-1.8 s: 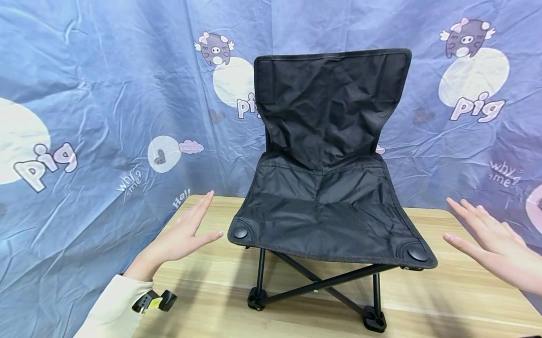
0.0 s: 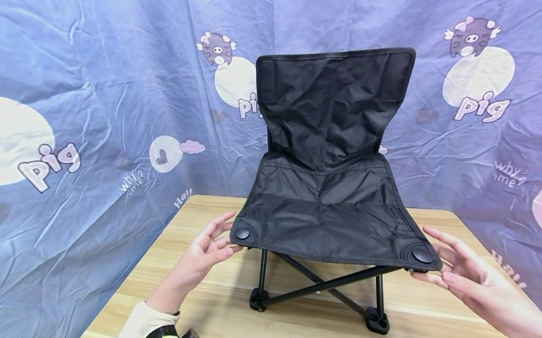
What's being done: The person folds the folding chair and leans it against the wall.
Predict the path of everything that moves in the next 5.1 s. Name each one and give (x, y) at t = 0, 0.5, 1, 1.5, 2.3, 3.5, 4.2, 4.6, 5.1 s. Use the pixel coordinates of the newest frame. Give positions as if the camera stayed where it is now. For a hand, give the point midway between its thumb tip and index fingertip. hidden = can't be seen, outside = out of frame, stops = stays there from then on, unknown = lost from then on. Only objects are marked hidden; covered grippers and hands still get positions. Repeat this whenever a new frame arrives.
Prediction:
left hand: (238, 233) (240, 236) (240, 236) (239, 234) (244, 227) (252, 217) (254, 212) (256, 208) (260, 206)
right hand: (441, 253) (439, 257) (439, 258) (439, 257) (433, 243) (427, 227) (424, 220) (421, 216) (419, 213)

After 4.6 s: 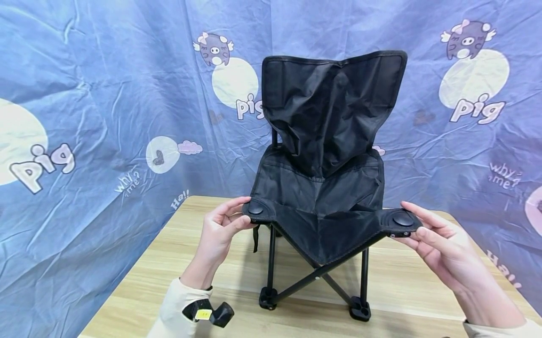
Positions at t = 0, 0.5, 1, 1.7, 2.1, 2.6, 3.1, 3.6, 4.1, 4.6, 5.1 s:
left hand: (254, 210) (257, 207) (259, 204) (264, 198) (268, 196) (271, 195) (274, 196) (276, 192) (278, 190) (283, 189) (288, 189)
right hand: (418, 218) (416, 215) (413, 212) (409, 206) (409, 202) (406, 200) (402, 199) (399, 197) (396, 194) (392, 193) (386, 192)

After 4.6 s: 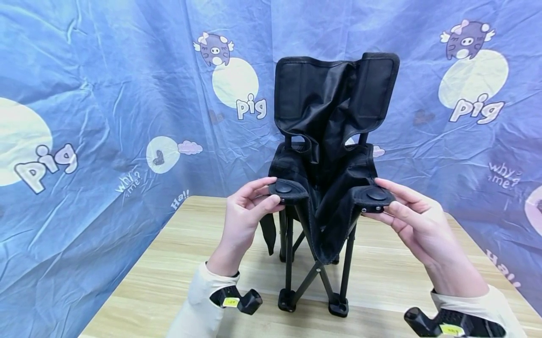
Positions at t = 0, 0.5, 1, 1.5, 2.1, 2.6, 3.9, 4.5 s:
left hand: (282, 189) (288, 189) (293, 187) (300, 187) (304, 187) (304, 184) (274, 214) (267, 252)
right hand: (390, 193) (384, 192) (379, 190) (375, 188) (371, 188) (367, 187) (385, 220) (375, 255)

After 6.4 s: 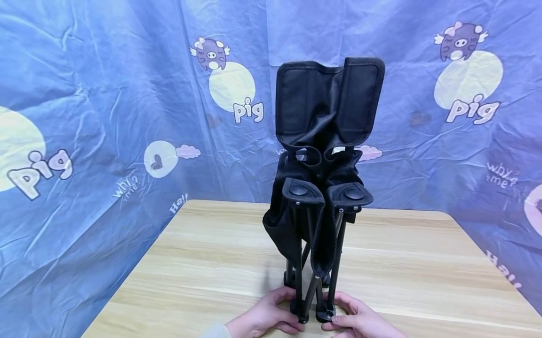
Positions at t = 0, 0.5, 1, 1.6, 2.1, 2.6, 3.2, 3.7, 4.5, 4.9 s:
black folding chair: (320, 186) (321, 186) (319, 182) (317, 178) (317, 176) (316, 173) (315, 169) (314, 166) (314, 162) (312, 161)
left hand: (306, 314) (306, 312) (306, 308) (305, 300) (305, 295) (305, 288) (305, 279) (304, 273) (305, 265) (304, 260)
right hand: (334, 314) (331, 311) (331, 308) (331, 302) (330, 295) (329, 288) (329, 281) (327, 273) (326, 265) (325, 261)

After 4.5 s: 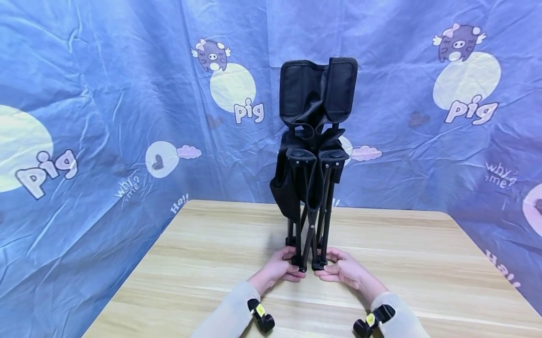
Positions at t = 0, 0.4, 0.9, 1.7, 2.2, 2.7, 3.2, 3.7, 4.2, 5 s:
black folding chair: (313, 162) (312, 161) (312, 159) (310, 157) (310, 155) stops
left hand: (305, 264) (304, 260) (304, 255) (303, 248) (302, 244) (302, 241) (302, 238) stops
right hand: (326, 264) (325, 261) (325, 256) (326, 248) (326, 245) (325, 241) (326, 239) stops

